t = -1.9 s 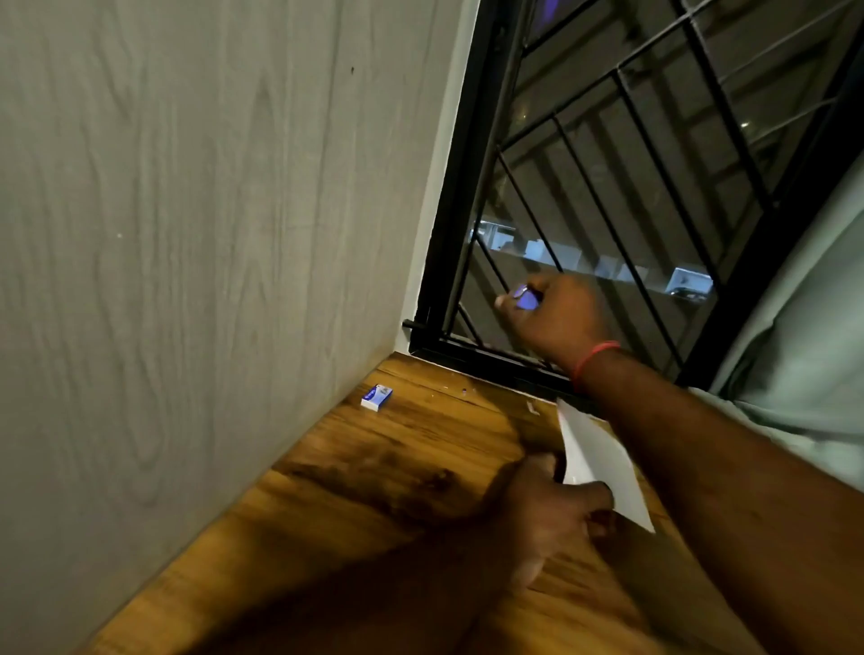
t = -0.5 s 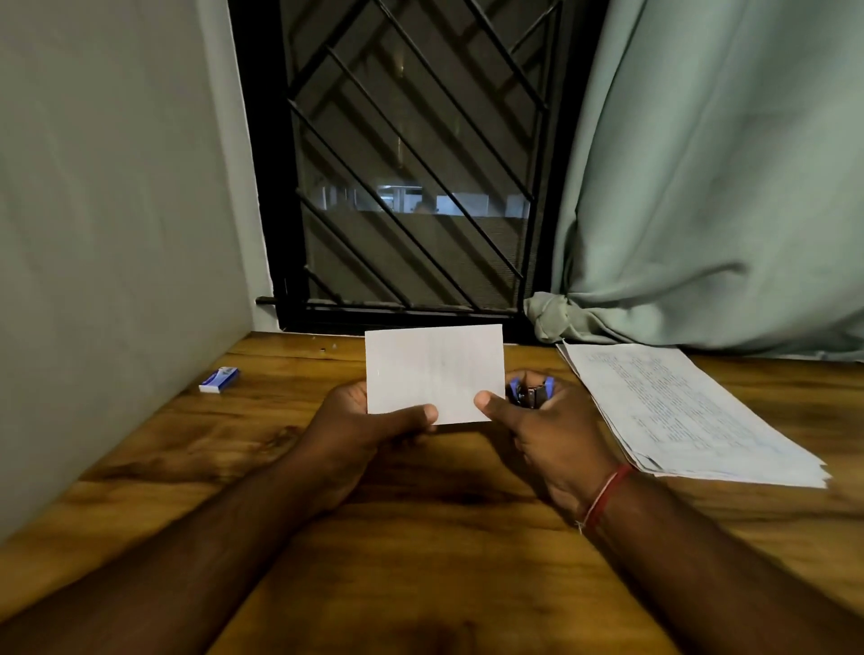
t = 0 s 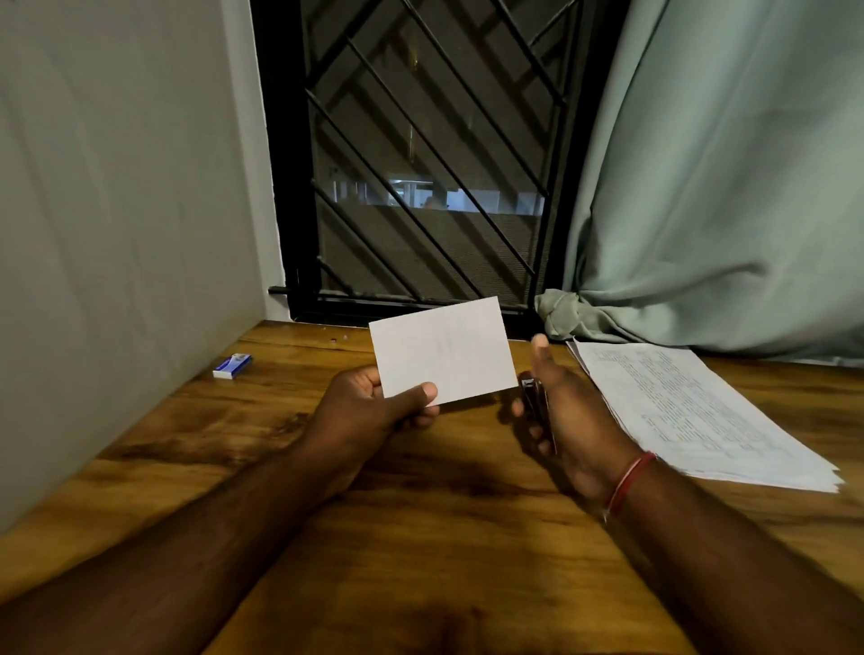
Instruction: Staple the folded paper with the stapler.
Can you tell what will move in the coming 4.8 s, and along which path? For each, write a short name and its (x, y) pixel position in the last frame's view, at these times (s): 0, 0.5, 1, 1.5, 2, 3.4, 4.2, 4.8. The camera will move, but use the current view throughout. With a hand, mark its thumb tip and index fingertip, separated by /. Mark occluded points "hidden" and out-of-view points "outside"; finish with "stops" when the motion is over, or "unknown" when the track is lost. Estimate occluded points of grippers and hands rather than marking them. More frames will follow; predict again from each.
folded white paper: (443, 354) (438, 327) (453, 333) (461, 342) (467, 347) (463, 350) (447, 348) (444, 353)
small blue and metal stapler: (535, 402) (457, 403) (463, 410) (465, 406) (467, 403) (478, 432) (530, 400) (527, 402)
left hand: (434, 391)/(427, 380) (429, 371)/(424, 362) (441, 383)/(428, 362) (448, 392)/(431, 362) (450, 395)/(435, 362) (466, 386)/(461, 381) (441, 390)/(439, 376) (438, 398)/(448, 385)
right hand: (533, 340)/(508, 387) (448, 406)/(451, 387) (456, 402)/(449, 386) (461, 402)/(454, 381) (466, 406)/(458, 377) (464, 395)/(459, 384) (478, 389)/(480, 374) (475, 392)/(479, 375)

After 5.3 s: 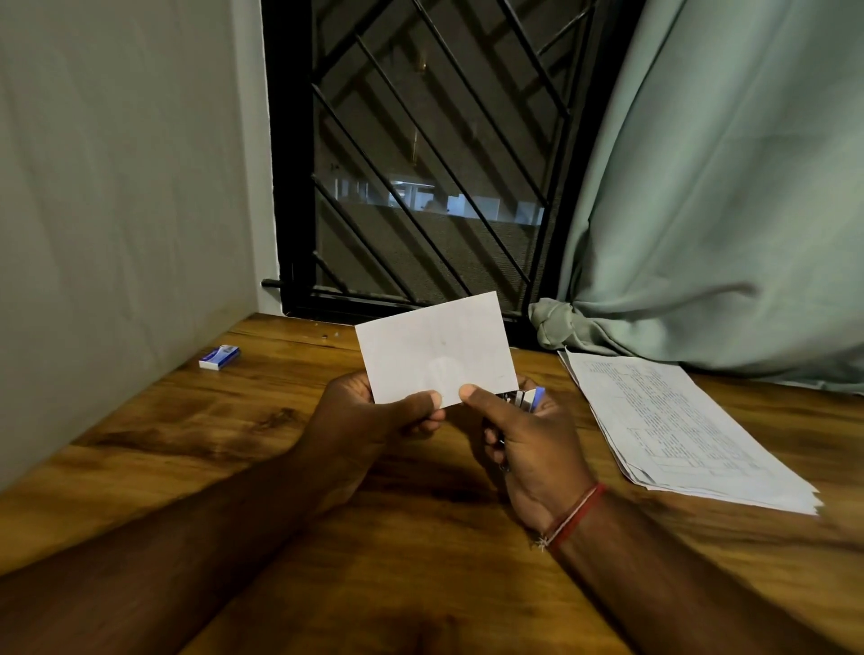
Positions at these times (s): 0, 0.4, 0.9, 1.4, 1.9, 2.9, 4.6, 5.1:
folded white paper: (437, 352) (435, 357) (434, 365) (426, 378) (429, 386) (434, 389) hidden hidden
small blue and metal stapler: (520, 406) (520, 404) (537, 394) (489, 412) (478, 426) (443, 451) (338, 299) (310, 306)
left hand: (437, 402)/(431, 389) (436, 407)/(430, 385) (431, 404)/(426, 386) (424, 396)/(420, 383) (429, 402)/(424, 379) (434, 385)/(413, 384) unknown
right hand: (466, 393)/(478, 380) (464, 397)/(477, 375) (482, 386)/(502, 364) (456, 414)/(450, 404) (459, 426)/(452, 415) (442, 447)/(445, 426) (327, 315)/(332, 324) (299, 331)/(315, 323)

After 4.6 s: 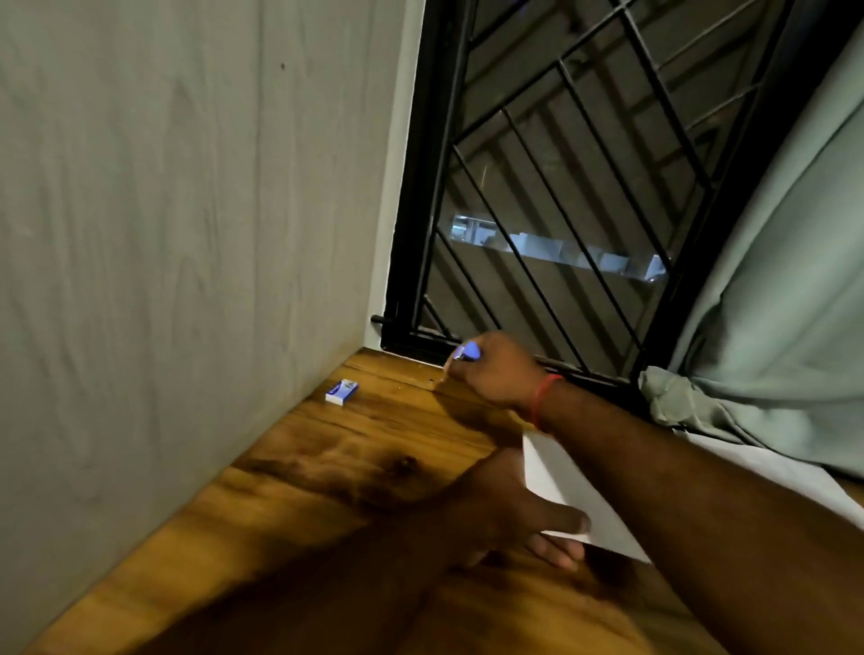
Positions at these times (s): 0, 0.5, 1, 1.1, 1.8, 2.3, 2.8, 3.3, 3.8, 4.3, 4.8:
folded white paper: hidden hidden (569, 440) (567, 430) (576, 447) (549, 403) (568, 392) (597, 417) (598, 417) (598, 417) (600, 424)
small blue and metal stapler: (466, 352) (425, 351) (561, 333) (666, 405) (655, 484) (644, 487) (593, 475) (593, 481) (594, 476) (595, 480) (597, 492)
right hand: (454, 366)/(456, 375) (413, 374)/(427, 368) (522, 330)/(540, 357) (612, 395)/(619, 410) (601, 481)/(635, 490) (648, 441)/(623, 471) (591, 480)/(578, 460) (597, 479)/(573, 457) (596, 483)/(579, 454) (598, 480)/(583, 450) (592, 479)/(580, 447)

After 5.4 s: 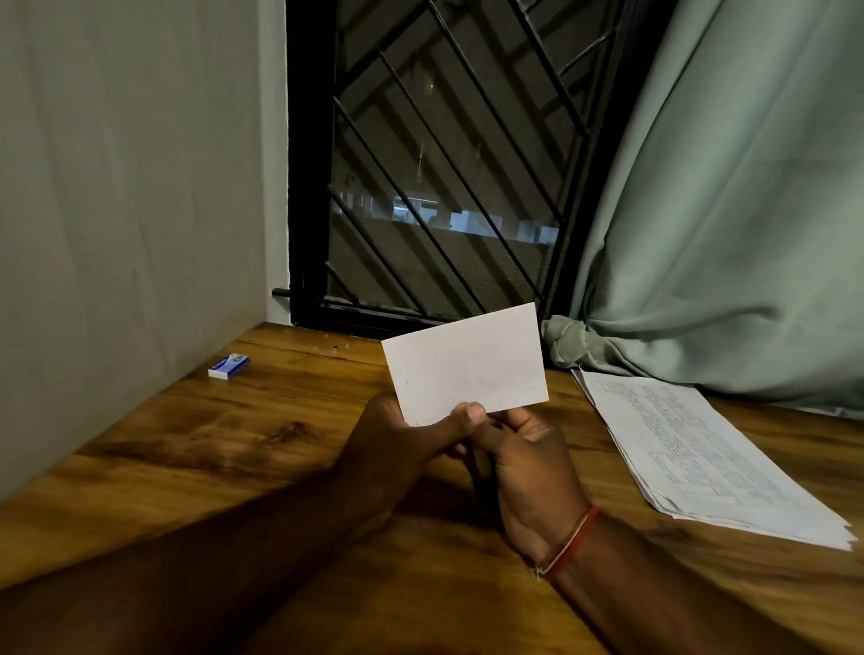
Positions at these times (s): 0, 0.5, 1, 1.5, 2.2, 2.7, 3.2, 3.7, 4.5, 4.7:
folded white paper: (467, 365) (451, 362) (455, 367) (463, 400) (457, 451) (465, 450) (465, 455) (462, 455) (448, 470) (443, 457)
small blue and metal stapler: (475, 448) (514, 420) (518, 417) (546, 402) (541, 403) (542, 402) (541, 404) (539, 404) (523, 409) (533, 402)
left hand: (475, 406)/(464, 400) (427, 371)/(433, 370) (432, 377)/(434, 376) (421, 365)/(439, 417) (447, 403)/(432, 372) (446, 404)/(437, 386) (436, 408)/(433, 390) (442, 410)/(434, 384) (441, 417)/(435, 397) (436, 409)/(428, 391)
right hand: (460, 415)/(458, 409) (456, 416)/(466, 408) (470, 400)/(469, 397) (494, 404)/(501, 397) (488, 424)/(489, 418) (490, 419)/(487, 405) (492, 424)/(487, 414) (489, 424)/(487, 416) (473, 419)/(480, 417) (492, 411)/(487, 400)

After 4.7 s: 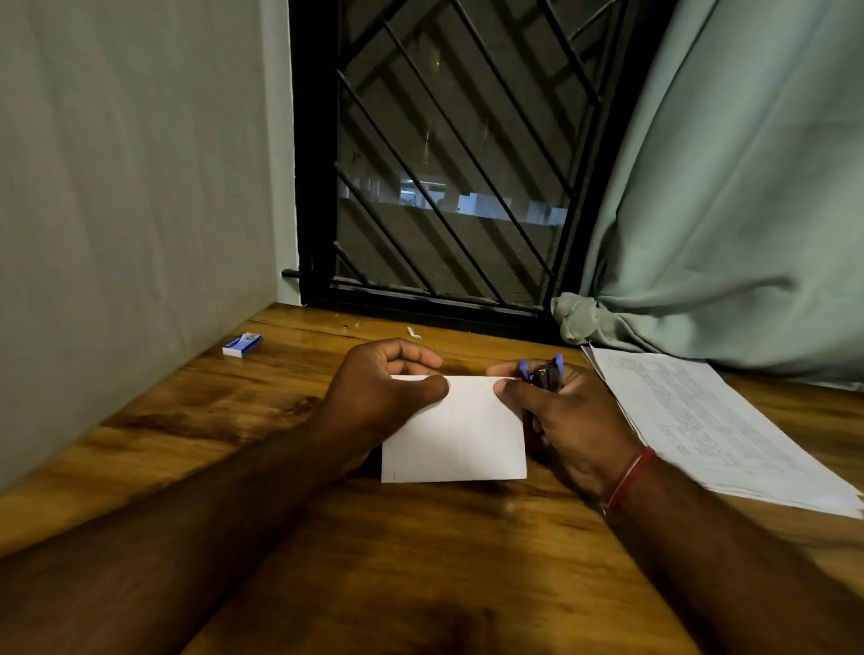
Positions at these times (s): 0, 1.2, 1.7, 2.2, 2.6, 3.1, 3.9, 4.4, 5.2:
folded white paper: (454, 428) (484, 345) (456, 341) (483, 335) (471, 320) (481, 304) (503, 316) (510, 319) (506, 312)
small blue and metal stapler: (543, 374) (592, 375) (564, 372) (586, 362) (550, 382) (468, 387) (470, 394) (473, 393) (479, 389)
left hand: (446, 382)/(439, 365) (454, 380)/(453, 334) (461, 384)/(449, 362) (446, 386)/(437, 377) (439, 375)/(428, 367) (446, 368)/(437, 357) (444, 373)/(443, 358) (447, 373)/(449, 357) (463, 361)/(467, 364)
right hand: (502, 384)/(496, 373) (521, 365)/(536, 369) (500, 372)/(508, 354) (520, 364)/(536, 342) (508, 354)/(501, 379) (466, 390)/(461, 377) (470, 397)/(471, 362) (471, 393)/(471, 362) (475, 386)/(471, 374)

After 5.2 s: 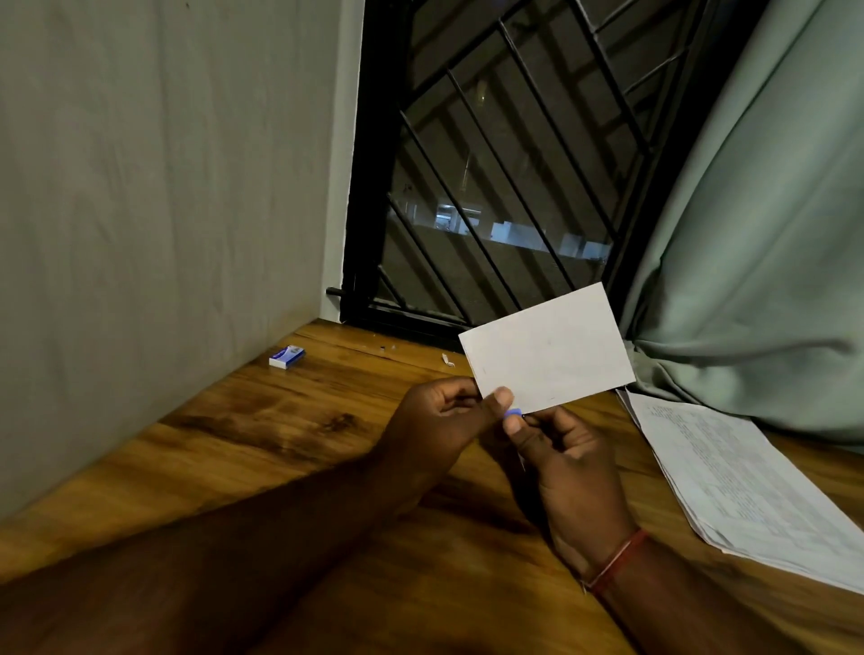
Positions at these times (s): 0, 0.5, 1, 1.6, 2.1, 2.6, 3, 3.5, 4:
folded white paper: (548, 352) (542, 355) (501, 352) (532, 368) (526, 373) (527, 374) (518, 373) (534, 375) (502, 405)
small blue and metal stapler: (516, 425) (516, 426) (538, 435) (584, 432) (578, 433) (578, 433) (574, 432) (587, 427) (610, 421)
left hand: (502, 397)/(505, 399) (505, 396)/(502, 428) (470, 374)/(483, 385) (490, 417)/(488, 402) (482, 422)/(480, 412) (484, 422)/(483, 412) (484, 429)/(487, 409) (478, 420)/(476, 384) (473, 373)/(477, 368)
right hand: (512, 423)/(508, 410) (511, 421)/(508, 412) (524, 404)/(514, 402) (524, 414)/(535, 419) (518, 419)/(530, 413) (520, 418)/(533, 416) (511, 424)/(532, 411) (525, 419)/(545, 413) (554, 394)/(568, 380)

